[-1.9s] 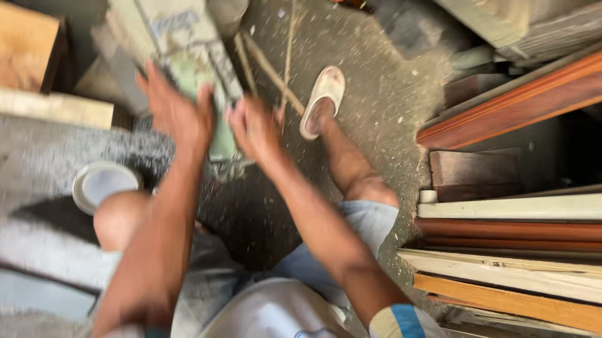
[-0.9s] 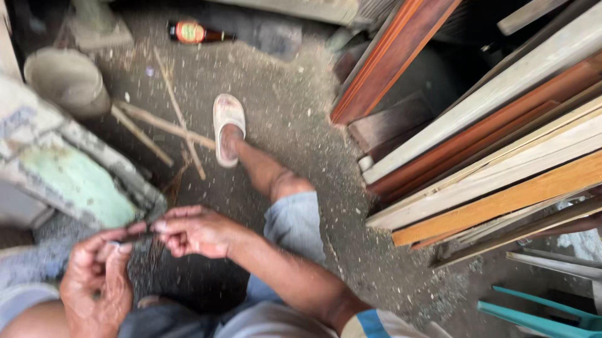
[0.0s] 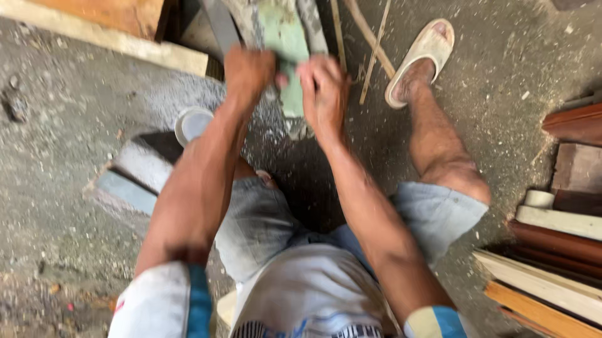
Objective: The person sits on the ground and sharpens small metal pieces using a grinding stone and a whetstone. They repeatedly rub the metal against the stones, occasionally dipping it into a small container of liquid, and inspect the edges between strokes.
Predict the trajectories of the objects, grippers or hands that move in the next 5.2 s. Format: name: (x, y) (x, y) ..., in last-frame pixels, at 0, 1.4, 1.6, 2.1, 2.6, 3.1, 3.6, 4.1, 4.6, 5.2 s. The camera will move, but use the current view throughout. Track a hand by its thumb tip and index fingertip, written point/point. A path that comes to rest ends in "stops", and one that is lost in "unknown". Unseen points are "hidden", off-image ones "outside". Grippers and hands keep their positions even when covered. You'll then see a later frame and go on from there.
slotted steel planer blade: (287, 68) (288, 107) (285, 53) (271, 25) (220, 64) (47, 210) (97, 185) (133, 167) (147, 172) (141, 178)
left hand: (281, 83)/(277, 89) (274, 71)/(271, 72) (275, 60)/(284, 76) (255, 26)/(260, 39) (244, 82)/(237, 33) (91, 175)/(81, 168) (185, 129)/(189, 126) (162, 149)/(159, 141) (144, 183)/(136, 181) (128, 192)/(113, 186)
right hand: (303, 81)/(302, 79) (303, 76)/(302, 77) (302, 67)/(301, 67) (288, 38)/(291, 26) (274, 89)/(262, 94) (190, 132)/(194, 142) (171, 131)/(187, 141) (195, 83)/(190, 83) (316, 57)/(316, 56) outside

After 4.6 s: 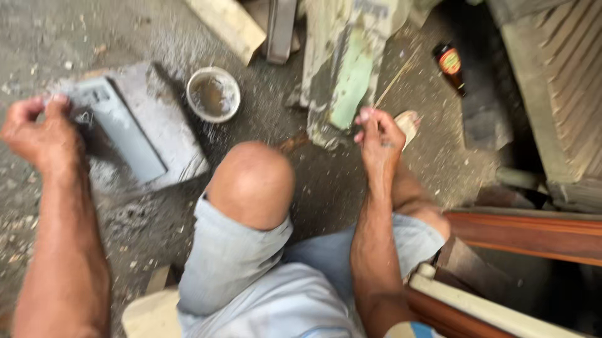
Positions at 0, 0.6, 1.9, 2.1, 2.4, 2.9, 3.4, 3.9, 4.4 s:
slotted steel planer blade: (89, 97) (112, 102) (173, 148) stops
slotted steel planer blade: (371, 8) (371, 8) (347, 118) (360, 91) (366, 101) (373, 115) (373, 121) (369, 126) (380, 83)
left hand: (66, 105)/(54, 98) (77, 111)/(55, 90) (352, 92)/(327, 46) (362, 88)/(331, 46) (369, 98)/(333, 61) (372, 106)/(334, 79) (374, 95)/(334, 67) (371, 110)/(338, 93) (380, 93)/(348, 66)
right hand: (370, 113)/(366, 112) (388, 56)/(387, 56) (351, 114)/(355, 120) (359, 110)/(362, 121) (366, 123)/(370, 132) (373, 126)/(380, 139) (379, 116)/(380, 121) (384, 115)/(396, 120) (386, 112)/(396, 113)

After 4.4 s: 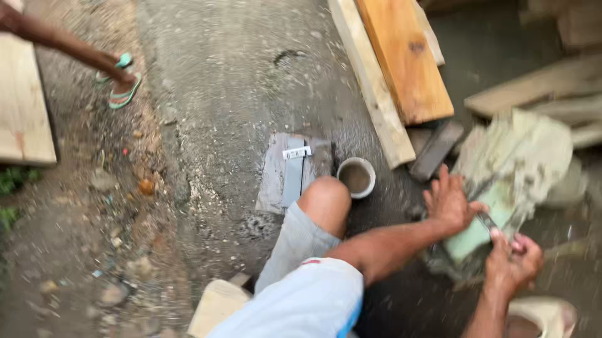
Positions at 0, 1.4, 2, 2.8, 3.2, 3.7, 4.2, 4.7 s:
slotted steel planer blade: (487, 222) (446, 263) (476, 229) (449, 220) (453, 220) (464, 230) (467, 262) (467, 256)
left hand: (480, 226)/(454, 190) (453, 229)/(442, 220) (465, 226)/(442, 183) (435, 216)/(424, 198) (440, 217)/(434, 208) (458, 227)/(444, 200) (478, 240)/(460, 196) (481, 235)/(462, 191)
right hand: (489, 256)/(503, 265) (464, 255)/(486, 267) (472, 251)/(476, 258) (449, 236)/(468, 243) (452, 238)/(473, 245) (470, 247)/(484, 249) (475, 260)/(476, 271) (478, 260)/(476, 268)

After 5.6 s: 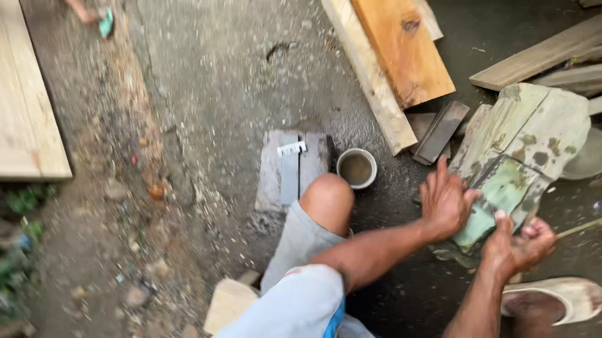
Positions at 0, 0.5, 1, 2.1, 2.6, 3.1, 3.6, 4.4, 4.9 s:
slotted steel planer blade: (487, 207) (475, 219) (450, 241) (445, 255) (445, 235) (451, 220) (435, 233) (444, 221) (426, 231)
left hand: (471, 205)/(455, 192) (463, 211)/(454, 196) (460, 223)/(459, 175) (438, 252)/(450, 232) (438, 218)/(434, 230) (439, 212)/(427, 208) (427, 205)/(419, 213) (439, 194)/(425, 202) (425, 207)/(415, 212)
right hand: (489, 233)/(509, 241) (478, 232)/(498, 239) (465, 245)/(464, 250) (454, 267)/(451, 264) (445, 253)/(452, 253) (468, 234)/(469, 231) (460, 245)/(457, 241) (469, 235)/(464, 233) (456, 238)/(455, 235)

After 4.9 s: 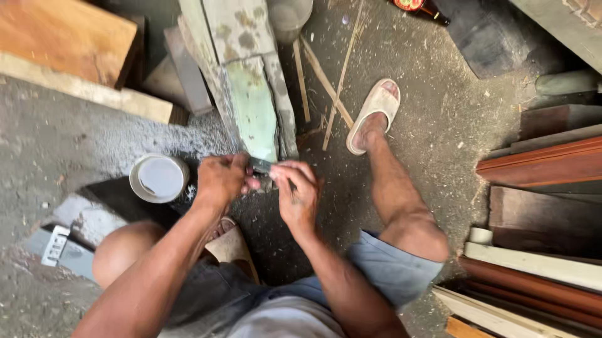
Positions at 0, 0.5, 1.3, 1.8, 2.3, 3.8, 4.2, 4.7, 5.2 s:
slotted steel planer blade: (261, 166) (263, 122) (257, 157) (250, 126) (248, 102) (249, 186) (264, 157) (272, 174) (294, 178)
left hand: (243, 145)/(245, 155) (255, 123)/(252, 125) (233, 115)/(237, 130) (232, 117)/(238, 134) (237, 101)/(245, 121) (246, 167)/(190, 141) (263, 140)/(202, 112) (271, 148)/(215, 120) (283, 164)/(234, 134)
right hand: (275, 150)/(273, 148) (282, 139)/(280, 136) (270, 146)/(267, 145) (276, 154)/(273, 150) (268, 123)/(267, 121) (251, 185)/(263, 189) (266, 167)/(279, 168) (278, 163)/(286, 166) (301, 176)/(304, 179)

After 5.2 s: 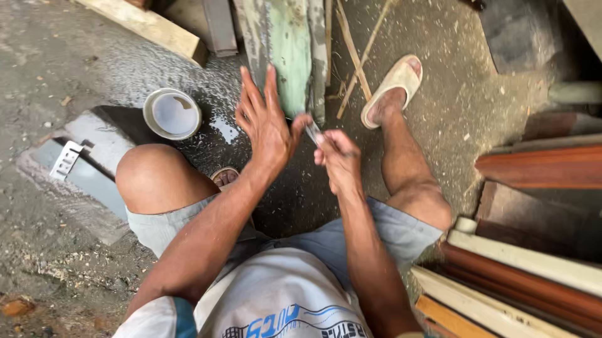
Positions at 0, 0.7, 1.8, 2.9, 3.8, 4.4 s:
slotted steel planer blade: (313, 131) (293, 118) (286, 82) (298, 44) (304, 93) (298, 63)
left hand: (302, 118)/(263, 79) (268, 116)/(279, 128) (284, 98)/(281, 102) (270, 16)/(261, 37) (303, 71)/(248, 29) (296, 60)/(240, 25)
right hand: (320, 131)/(321, 134) (308, 134)/(315, 125) (305, 101)/(303, 100) (311, 60)/(311, 58) (308, 97)/(316, 107) (305, 90)/(313, 96)

